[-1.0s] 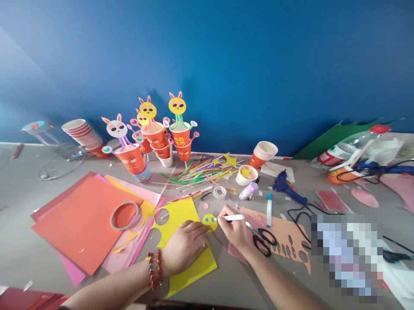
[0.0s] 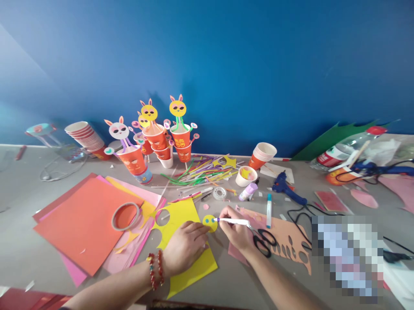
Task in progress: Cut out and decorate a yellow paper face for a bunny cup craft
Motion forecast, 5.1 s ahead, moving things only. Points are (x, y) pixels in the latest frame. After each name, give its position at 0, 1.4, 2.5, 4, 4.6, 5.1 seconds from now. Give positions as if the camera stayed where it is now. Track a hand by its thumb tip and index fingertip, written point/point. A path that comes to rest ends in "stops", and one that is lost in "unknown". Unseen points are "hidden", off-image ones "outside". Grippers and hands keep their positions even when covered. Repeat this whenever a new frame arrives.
white marker with purple tip: (233, 221) (231, 222) (226, 223) (234, 221) (258, 215) (237, 252)
left hand: (207, 243)/(211, 241) (207, 243)/(210, 241) (207, 243)/(211, 240) (206, 243)/(210, 242) (207, 243)/(210, 241) (214, 254)/(210, 253)
right hand: (222, 218)/(223, 223) (222, 219)/(224, 225) (217, 221)/(219, 226) (223, 218)/(225, 223) (240, 212)/(241, 217) (222, 246)/(222, 256)

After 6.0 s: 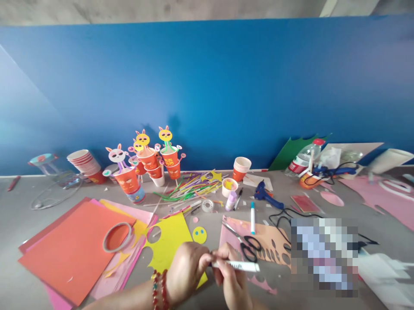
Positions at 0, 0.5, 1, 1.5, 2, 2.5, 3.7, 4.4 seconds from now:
white marker with purple tip: (236, 266) (228, 262) (232, 276) (215, 219) (197, 212) (184, 207) stops
thin black and clear pen: (238, 199) (238, 199) (238, 199) (238, 199) (240, 198) (243, 198) (212, 229) (211, 228)
left hand: (211, 257)/(208, 274) (208, 236)/(204, 260) (199, 233)/(213, 244) (199, 224)/(198, 226) (182, 203)/(182, 202) (190, 242)/(195, 238) (194, 256)/(198, 240) (194, 255)/(198, 239)
right hand: (218, 254)/(215, 268) (213, 255)/(212, 271) (216, 263)/(212, 276) (243, 212)/(235, 219) (237, 194)/(240, 193) (242, 193)/(243, 192) (203, 227)/(203, 234) (203, 226)/(203, 234)

